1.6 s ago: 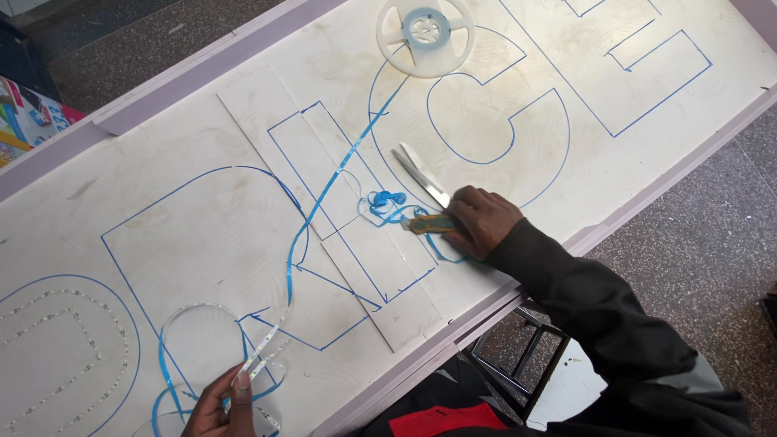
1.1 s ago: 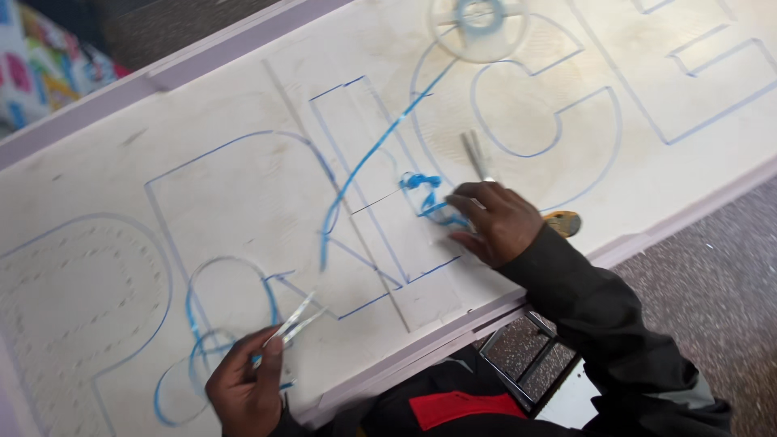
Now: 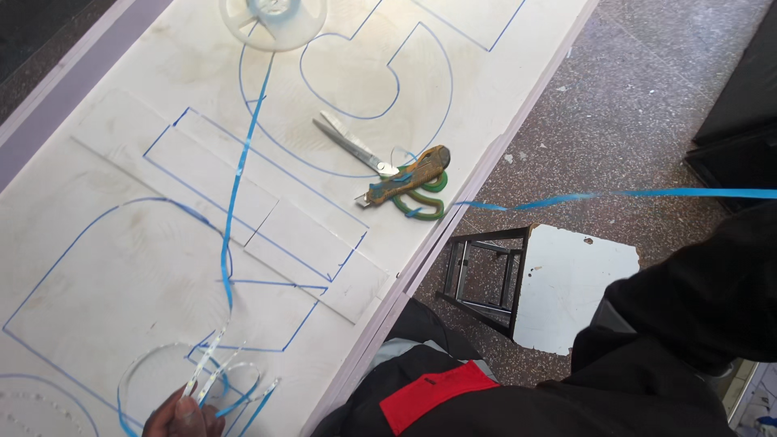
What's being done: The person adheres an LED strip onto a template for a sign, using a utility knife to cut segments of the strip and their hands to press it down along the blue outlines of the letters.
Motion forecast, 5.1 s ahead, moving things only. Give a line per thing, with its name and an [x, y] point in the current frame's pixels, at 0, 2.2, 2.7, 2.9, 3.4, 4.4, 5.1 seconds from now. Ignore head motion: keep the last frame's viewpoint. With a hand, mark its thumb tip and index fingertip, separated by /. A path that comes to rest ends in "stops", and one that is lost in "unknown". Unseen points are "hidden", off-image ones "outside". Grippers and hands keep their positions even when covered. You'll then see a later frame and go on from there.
LED strip with blue backing: hidden hidden [245, 321] [260, 301] [220, 369] outside [139, 376]
crumpled blue backing tape: [656, 193] outside outside outside hidden hidden hidden
right hand: [725, 103]/[703, 93] [505, 5]/outside [436, 52]/[439, 26] [349, 198]/[338, 172] [252, 338]/[250, 337] outside/[176, 424] [317, 160]/[311, 156]

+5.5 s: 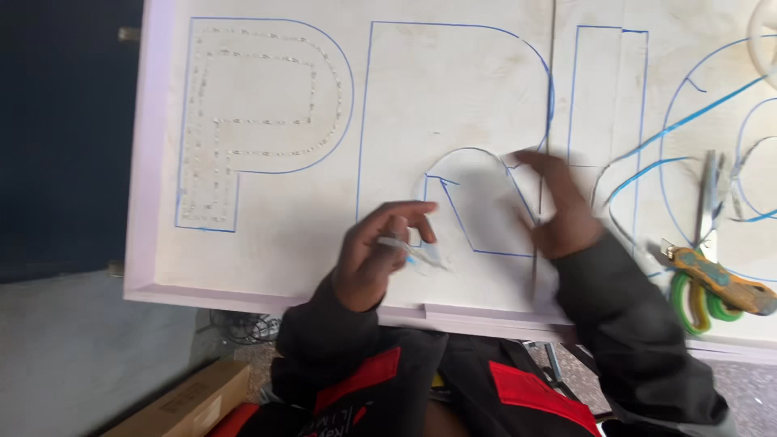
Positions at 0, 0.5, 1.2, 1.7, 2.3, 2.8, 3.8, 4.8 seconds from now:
LED strip with blue backing: [467, 151] [449, 237] [494, 186] [478, 182] [470, 179] [466, 180] [441, 191] [476, 179]
left hand: [395, 237]/[423, 213] [368, 233]/[399, 219] [414, 262]/[418, 234] [389, 268]/[397, 258] [372, 256]/[373, 250] [379, 265]/[378, 262] [376, 267]/[373, 264] [390, 260]/[391, 260]
right hand: [520, 205]/[519, 153] [474, 247]/[473, 237] [429, 246]/[420, 237] [427, 244]/[417, 234] [399, 272]/[393, 263] [387, 276]/[387, 260] [383, 273]/[384, 270] [401, 272]/[399, 266]

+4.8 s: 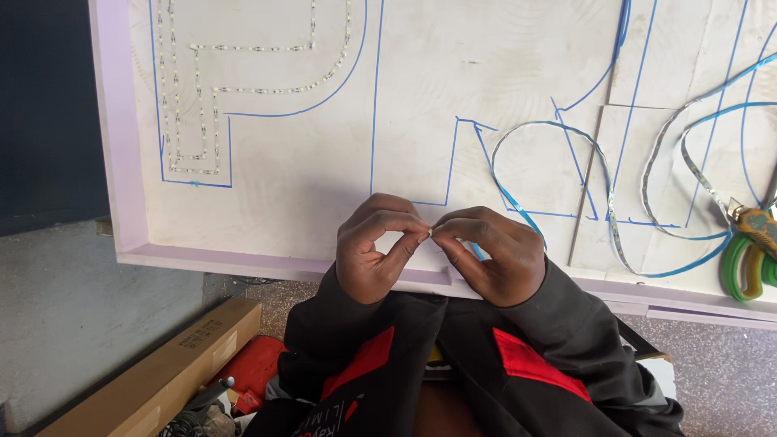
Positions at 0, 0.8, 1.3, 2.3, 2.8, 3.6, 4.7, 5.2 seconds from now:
LED strip with blue backing: [546, 123] [551, 123] [556, 122] [563, 124] [565, 122] [568, 120] [540, 119] [515, 113]
left hand: [424, 224]/[427, 225] [433, 226]/[429, 224] [439, 224]/[437, 226] [447, 233]/[445, 231] [449, 233]/[444, 232] [450, 227]/[447, 230] [410, 229]/[409, 226] [376, 208]/[371, 197]
right hand: [438, 238]/[436, 233] [441, 236]/[438, 228] [443, 237]/[448, 235] [459, 250]/[455, 238] [459, 253]/[461, 238] [465, 250]/[468, 243] [435, 235]/[435, 221] [403, 214]/[406, 210]

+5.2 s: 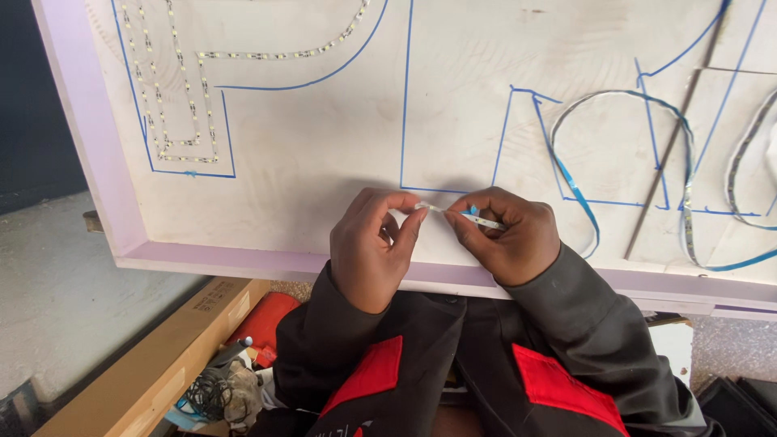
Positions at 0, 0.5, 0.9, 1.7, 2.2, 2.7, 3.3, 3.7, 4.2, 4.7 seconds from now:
LED strip with blue backing: [613, 92] [599, 80] [612, 80] [638, 109] [633, 101] [641, 104] [646, 107] [649, 105] stops
left hand: [419, 209]/[412, 196] [394, 206]/[396, 173] [393, 217]/[398, 181] [399, 223]/[414, 191] [385, 230]/[390, 198] [388, 232]/[403, 197] [392, 236]/[403, 199] [392, 237]/[406, 198] [393, 238]/[410, 197] [387, 236]/[418, 195]
right hand: [450, 216]/[454, 210] [440, 189]/[447, 190] [437, 180]/[447, 182] [436, 189]/[441, 192] [444, 182]/[450, 185] [442, 182]/[448, 190] [437, 182]/[443, 193] [439, 182]/[445, 192] stops

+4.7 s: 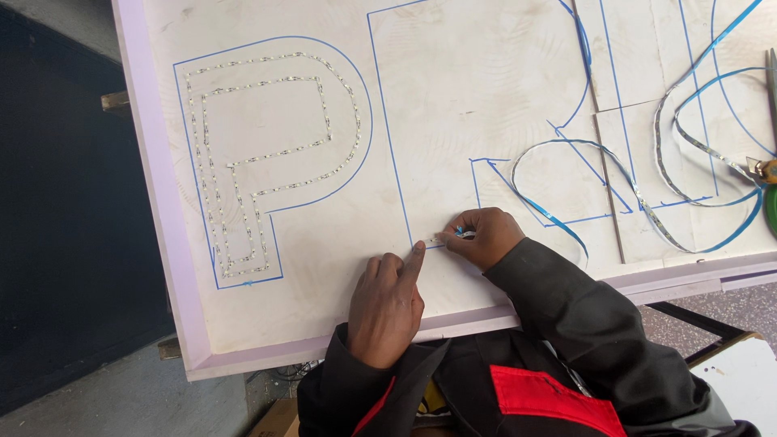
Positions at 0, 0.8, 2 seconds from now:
left hand: [407, 287]/[421, 243] [403, 289]/[420, 243] [417, 284]/[446, 235]
right hand: [439, 235]/[449, 243] [443, 237]/[458, 238] [467, 226]/[484, 230]

